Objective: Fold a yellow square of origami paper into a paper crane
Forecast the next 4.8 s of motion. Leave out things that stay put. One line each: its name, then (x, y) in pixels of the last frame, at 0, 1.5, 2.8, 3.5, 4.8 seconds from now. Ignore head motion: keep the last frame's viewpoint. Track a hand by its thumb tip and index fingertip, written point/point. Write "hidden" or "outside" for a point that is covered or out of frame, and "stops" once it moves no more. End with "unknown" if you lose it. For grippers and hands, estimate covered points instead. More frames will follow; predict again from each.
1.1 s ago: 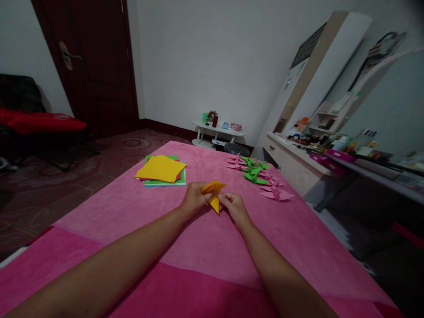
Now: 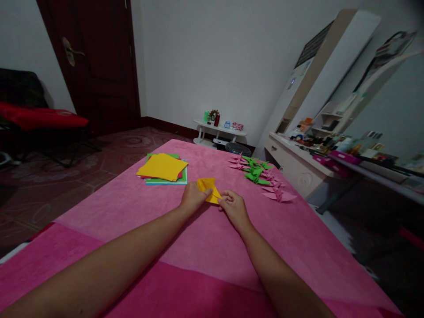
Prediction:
partly folded yellow origami paper: (209, 191) (217, 218) (217, 218) (210, 216) (206, 217)
left hand: (211, 190)/(209, 190) (228, 196)/(226, 198) (227, 195)/(224, 199) (216, 195)/(213, 198) (205, 210)/(210, 208)
right hand: (219, 200)/(219, 194) (230, 192)/(227, 197) (229, 192)/(228, 198) (220, 200)/(220, 200) (215, 220)/(210, 212)

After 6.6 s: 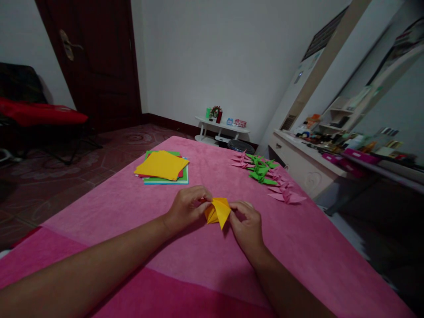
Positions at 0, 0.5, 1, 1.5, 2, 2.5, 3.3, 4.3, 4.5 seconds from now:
partly folded yellow origami paper: (218, 212) (218, 216) (220, 217) (216, 219) (217, 227) (214, 231) (216, 225) (217, 195) (220, 201)
left hand: (209, 201)/(211, 204) (211, 206)/(221, 206) (218, 209)/(224, 214) (222, 211)/(218, 216) (222, 211)/(214, 216) (222, 208)/(218, 217) (218, 206)/(218, 197) (217, 199)/(217, 199) (221, 205)/(218, 204)
right hand: (229, 210)/(225, 210) (229, 211)/(224, 211) (228, 211)/(226, 214) (223, 215)/(223, 222) (226, 212)/(229, 227) (221, 216)/(224, 229) (222, 211)/(223, 222) (231, 203)/(228, 195) (230, 203)/(229, 196)

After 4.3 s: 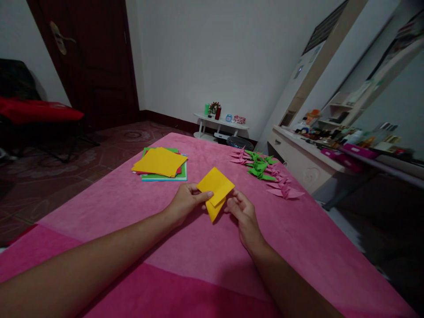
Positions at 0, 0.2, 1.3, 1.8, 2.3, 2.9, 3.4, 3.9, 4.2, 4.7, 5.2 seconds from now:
partly folded yellow origami paper: (215, 191) (218, 197) (216, 205) (216, 208) (215, 212) (216, 209) (214, 212) (215, 210) (216, 209) (221, 182) (226, 171)
left hand: (216, 195)/(215, 195) (219, 201)/(217, 200) (213, 208)/(213, 194) (214, 210)/(216, 197) (212, 212)/(217, 210) (203, 224)/(216, 219) (202, 224)/(209, 222) (212, 209)/(210, 211) (210, 211)/(206, 201) (215, 175)/(210, 177) (224, 168)/(222, 167)
right hand: (230, 199)/(226, 191) (228, 198)/(227, 192) (223, 208)/(225, 194) (223, 209)/(220, 200) (225, 223)/(212, 206) (234, 228)/(221, 219) (205, 212)/(204, 195) (217, 184)/(221, 177) (215, 187)/(217, 185) (229, 184)/(231, 182) (224, 180)/(226, 176)

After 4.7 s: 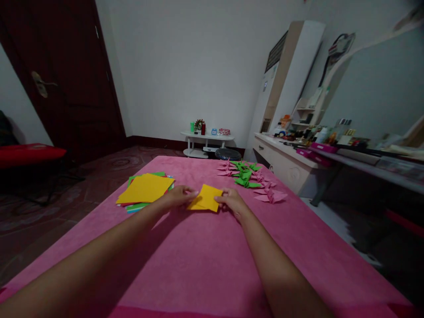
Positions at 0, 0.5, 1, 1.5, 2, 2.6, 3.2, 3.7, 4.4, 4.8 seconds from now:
partly folded yellow origami paper: (207, 200) (210, 188) (208, 201) (207, 206) (208, 203) (209, 202) (198, 195) (205, 200) (208, 194) (209, 195)
left hand: (199, 193)/(196, 196) (206, 185)/(206, 184) (211, 197)/(211, 191) (209, 193)/(206, 197) (207, 189)/(206, 198) (208, 194)/(208, 196) (202, 188)/(201, 194) unknown
right hand: (215, 200)/(217, 197) (209, 197)/(211, 192) (211, 196)/(212, 195) (210, 197)/(210, 201) (214, 195)/(213, 202) (215, 195)/(216, 203) (215, 190)/(212, 192) (209, 191)/(209, 194) (215, 194)/(216, 198) (214, 196)/(216, 200)

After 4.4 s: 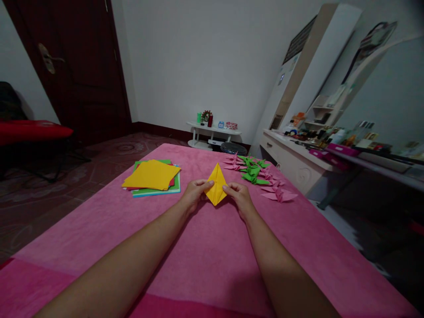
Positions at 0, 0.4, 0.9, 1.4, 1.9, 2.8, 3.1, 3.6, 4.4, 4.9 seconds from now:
partly folded yellow origami paper: (217, 186) (217, 187) (214, 182) (216, 180) (211, 205) (212, 210) (211, 210) (210, 209) (211, 211) (214, 203)
left hand: (215, 183)/(214, 185) (216, 184)/(216, 187) (216, 184)/(215, 182) (214, 184)/(215, 180) (218, 182)/(221, 186) (220, 189)/(218, 191) (219, 189)/(218, 191) (220, 189)/(218, 190) (221, 191)/(219, 193) (224, 191)/(220, 193)
right hand: (223, 187)/(224, 191) (223, 189)/(224, 193) (226, 183)/(224, 186) (224, 184)/(222, 183) (221, 198)/(214, 195) (221, 191)/(220, 194) (221, 191)/(219, 195) (220, 192)/(219, 195) (220, 192)/(221, 196) (225, 187)/(221, 188)

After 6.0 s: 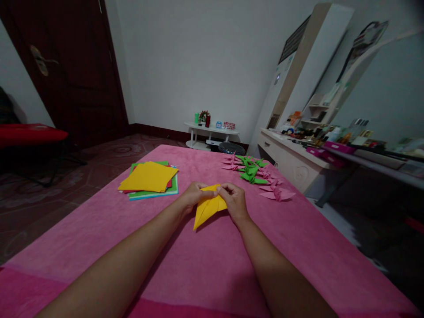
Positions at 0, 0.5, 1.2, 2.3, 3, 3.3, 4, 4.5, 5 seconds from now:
left hand: (219, 194)/(216, 196) (220, 194)/(218, 193) (216, 186)/(216, 189) (219, 185)/(216, 189) (223, 191)/(220, 193) (223, 193)/(217, 195) (223, 196)/(217, 197) (225, 197)/(218, 198) (223, 199)/(218, 199)

